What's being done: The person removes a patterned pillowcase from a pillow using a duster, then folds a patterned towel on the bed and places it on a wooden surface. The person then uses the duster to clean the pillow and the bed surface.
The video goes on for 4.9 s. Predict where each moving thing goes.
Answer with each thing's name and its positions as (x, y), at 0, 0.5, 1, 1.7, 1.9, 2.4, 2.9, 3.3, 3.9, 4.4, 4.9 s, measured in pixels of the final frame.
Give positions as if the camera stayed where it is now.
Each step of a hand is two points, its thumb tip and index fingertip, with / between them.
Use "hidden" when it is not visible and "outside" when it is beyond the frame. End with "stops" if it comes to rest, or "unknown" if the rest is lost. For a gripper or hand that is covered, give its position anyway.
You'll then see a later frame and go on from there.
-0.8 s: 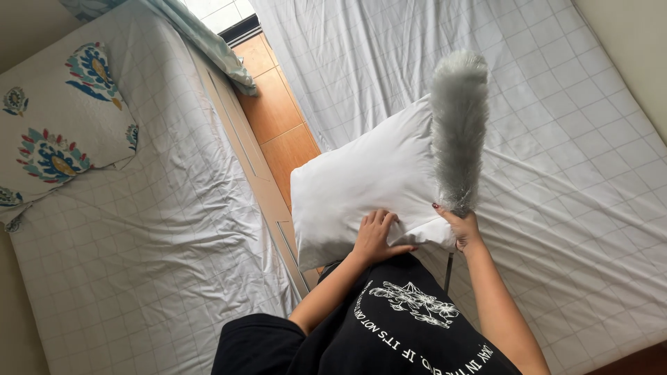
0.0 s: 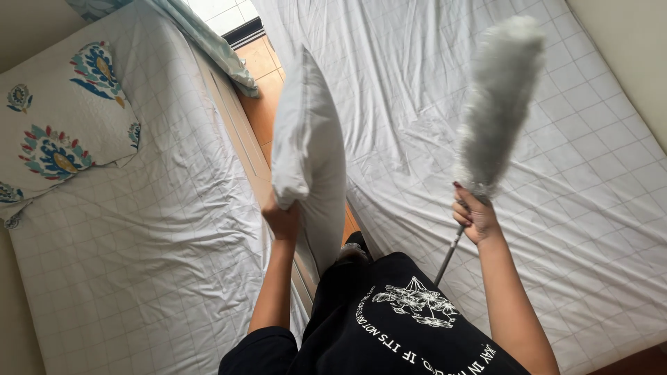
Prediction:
plain white pillow: (312, 156) (300, 95) (396, 167) (401, 170) (401, 165) (395, 174) (403, 178) (407, 178) (412, 182) (407, 184) (406, 180)
fluffy gray duster: (492, 127) (568, 160) (526, 162) (365, 200) (331, 248) (505, 210) (529, 234) (371, 247) (383, 210) (539, 200) (392, 219)
left hand: (295, 194)/(286, 181) (255, 132)/(249, 120) (349, 228)/(354, 230) (303, 225)/(314, 237) (312, 224)/(318, 224) (332, 223)/(350, 226) (332, 231)/(348, 225) (329, 237)/(347, 232) (330, 241)/(346, 239) (333, 250)/(337, 255) (335, 247)/(346, 245)
right hand: (460, 189)/(461, 189) (508, 201)/(511, 206) (487, 205)/(494, 209) (392, 243)/(401, 249) (372, 266)/(373, 253) (480, 242)/(480, 260) (510, 254)/(509, 270) (434, 269)/(434, 258) (433, 246)/(442, 255) (522, 217)/(523, 236) (438, 242)/(439, 234)

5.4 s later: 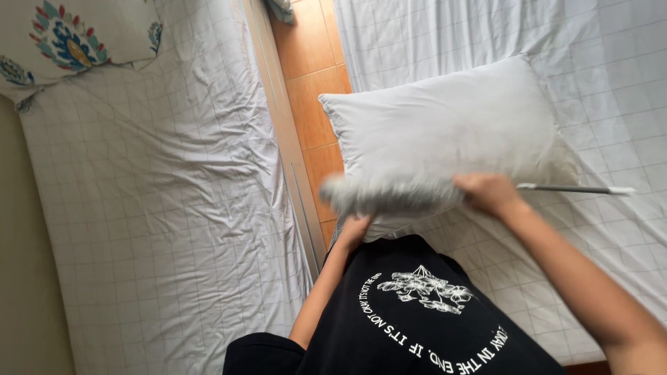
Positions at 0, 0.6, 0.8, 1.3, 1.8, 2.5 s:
fluffy gray duster: (417, 194) (431, 94) (380, 131) (543, 134) (368, 184) (408, 150)
left hand: (375, 208)/(373, 203) (371, 213)/(368, 210) (370, 213)/(363, 216) (364, 209)/(350, 208) (355, 165)/(340, 181) (407, 173)/(393, 141)
right hand: (469, 185)/(460, 176) (460, 122)/(460, 117) (432, 148)/(431, 144) (525, 168)/(530, 183) (417, 218)/(419, 208) (452, 197)/(454, 190)

